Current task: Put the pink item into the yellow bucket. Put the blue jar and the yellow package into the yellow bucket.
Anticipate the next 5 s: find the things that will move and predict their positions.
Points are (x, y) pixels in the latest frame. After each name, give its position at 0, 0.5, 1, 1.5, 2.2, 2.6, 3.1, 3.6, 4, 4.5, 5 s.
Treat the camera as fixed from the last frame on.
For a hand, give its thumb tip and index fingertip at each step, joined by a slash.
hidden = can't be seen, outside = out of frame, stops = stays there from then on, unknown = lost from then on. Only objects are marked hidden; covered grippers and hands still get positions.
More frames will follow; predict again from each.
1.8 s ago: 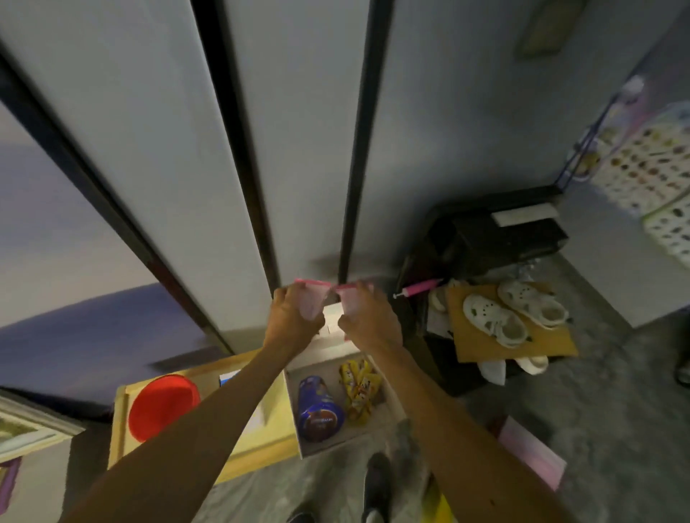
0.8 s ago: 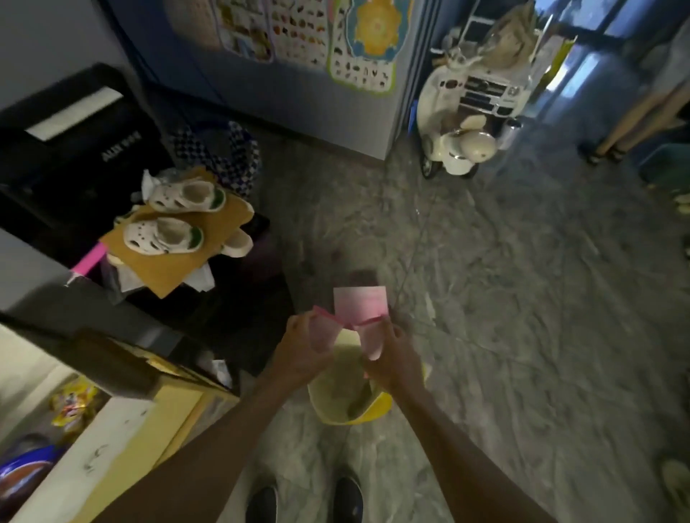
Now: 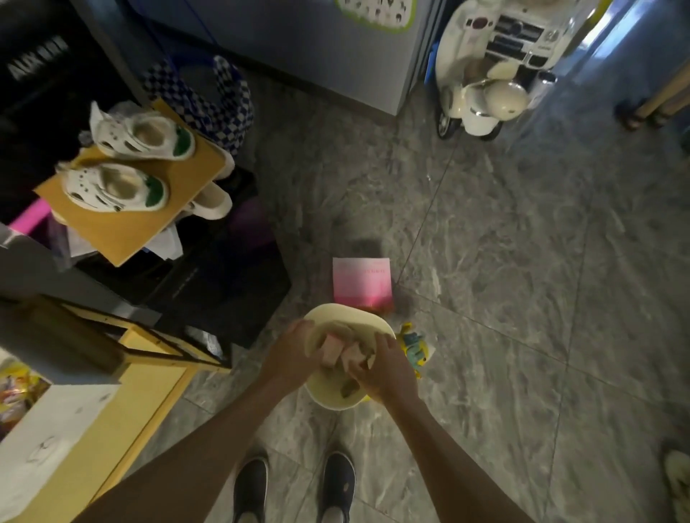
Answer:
blue jar: outside outside outside outside outside outside outside (291, 355) (329, 357) (327, 350) (320, 360)
yellow snack package: (15, 390) (15, 390) (15, 390) outside (65, 379) outside (115, 291) (353, 337) (365, 363) (354, 356) (349, 351)
left hand: (331, 346)/(316, 324) (109, 313)/(69, 263) outside outside outside outside outside (294, 373)/(289, 316) (335, 364)/(334, 332) (332, 356)/(328, 326) (339, 320)/(325, 274)
right hand: (345, 362)/(370, 340) (185, 289)/(248, 220) outside outside (6, 406)/(7, 364) outside outside/(30, 246) (339, 365)/(352, 325) (362, 367)/(366, 345) (350, 363)/(357, 357) (370, 324)/(415, 287)

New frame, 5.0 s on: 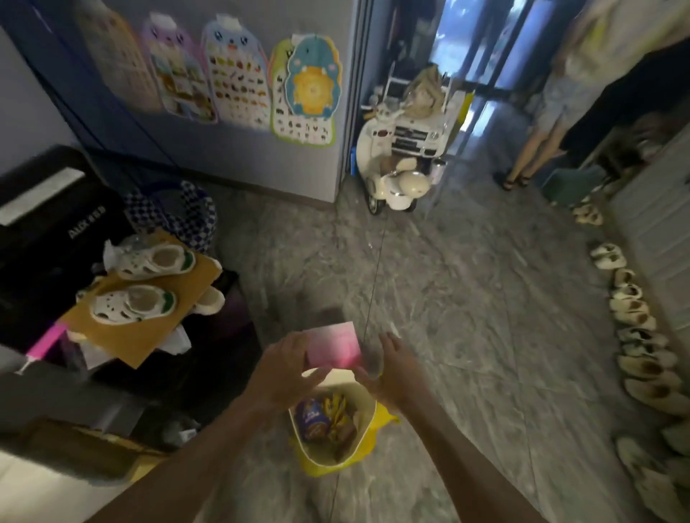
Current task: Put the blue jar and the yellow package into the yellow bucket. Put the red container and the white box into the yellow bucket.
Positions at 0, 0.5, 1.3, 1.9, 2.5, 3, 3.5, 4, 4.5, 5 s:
red container: outside outside outside outside outside outside (83, 463) (321, 382) (322, 392) (325, 394)
white box with blue stripe: outside outside outside outside outside outside (211, 419) (385, 392) (356, 403) (355, 400)
left hand: (330, 366)/(312, 337) (232, 306)/(199, 246) unknown
right hand: (353, 365)/(377, 333) (267, 306)/(311, 235) outside outside outside outside (176, 477)/(219, 383) (369, 411)/(395, 371) (337, 410)/(364, 386) (340, 407)/(363, 393)

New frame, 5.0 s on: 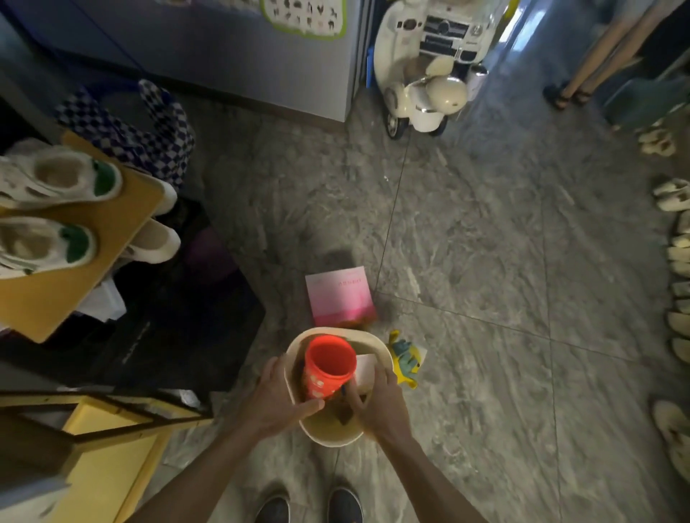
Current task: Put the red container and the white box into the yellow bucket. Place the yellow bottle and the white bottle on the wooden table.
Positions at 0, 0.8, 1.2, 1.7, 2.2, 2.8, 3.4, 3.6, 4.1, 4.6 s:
left hand: (325, 404)/(293, 351) outside unknown
right hand: (345, 385)/(375, 364) (33, 221)/(207, 60) unknown

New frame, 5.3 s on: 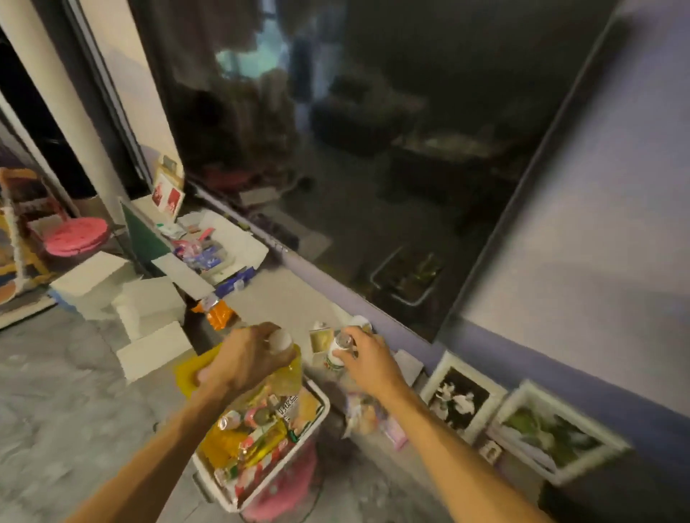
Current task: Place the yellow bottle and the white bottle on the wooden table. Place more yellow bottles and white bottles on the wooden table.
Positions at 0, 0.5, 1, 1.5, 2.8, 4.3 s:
yellow bottle with white cap: (284, 367) (600, 515) outside outside outside hidden
small white bottle: (340, 350) outside outside outside outside hidden
left hand: (299, 349)/(284, 336) outside/(617, 489) outside outside outside outside
right hand: (335, 350)/(341, 333) outside outside outside outside outside/(511, 491)

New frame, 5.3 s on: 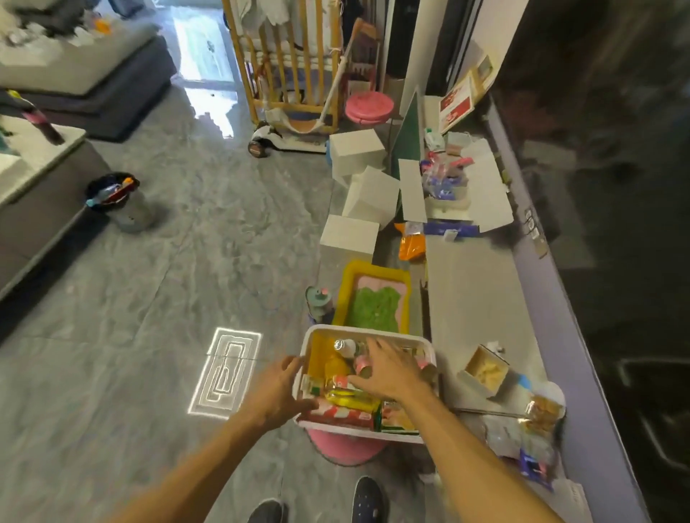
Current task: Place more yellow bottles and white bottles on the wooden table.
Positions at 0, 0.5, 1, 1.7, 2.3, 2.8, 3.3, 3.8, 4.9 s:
yellow bottle with white cap: (345, 394) (344, 394) (337, 373) (455, 342) hidden hidden hidden hidden hidden
small white bottle: (347, 348) (340, 351) (357, 327) (544, 404) hidden hidden hidden hidden hidden
left hand: (322, 408)/(311, 357) (320, 403)/(322, 376) (338, 369)/(329, 362) (496, 359)/(470, 317) unknown
right hand: (345, 374)/(367, 333) (338, 362)/(340, 342) (350, 331)/(354, 324) (529, 380)/(560, 402) unknown

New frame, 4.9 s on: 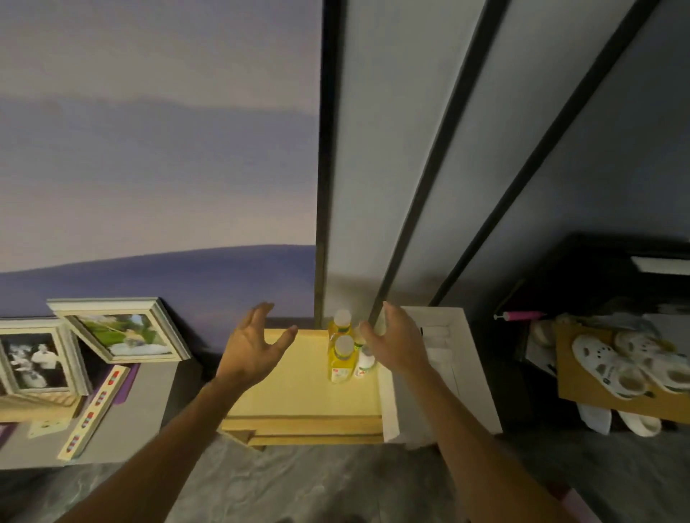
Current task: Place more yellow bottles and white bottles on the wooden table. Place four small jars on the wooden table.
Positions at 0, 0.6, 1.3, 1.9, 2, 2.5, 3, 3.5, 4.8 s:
pack of four small pink jars: outside outside outside outside outside outside outside outside (95, 476)
left hand: (296, 323)/(272, 301) outside unknown
right hand: (359, 319)/(384, 302) (70, 330)/(128, 240) outside outside outside outside outside outside outside/(109, 495)

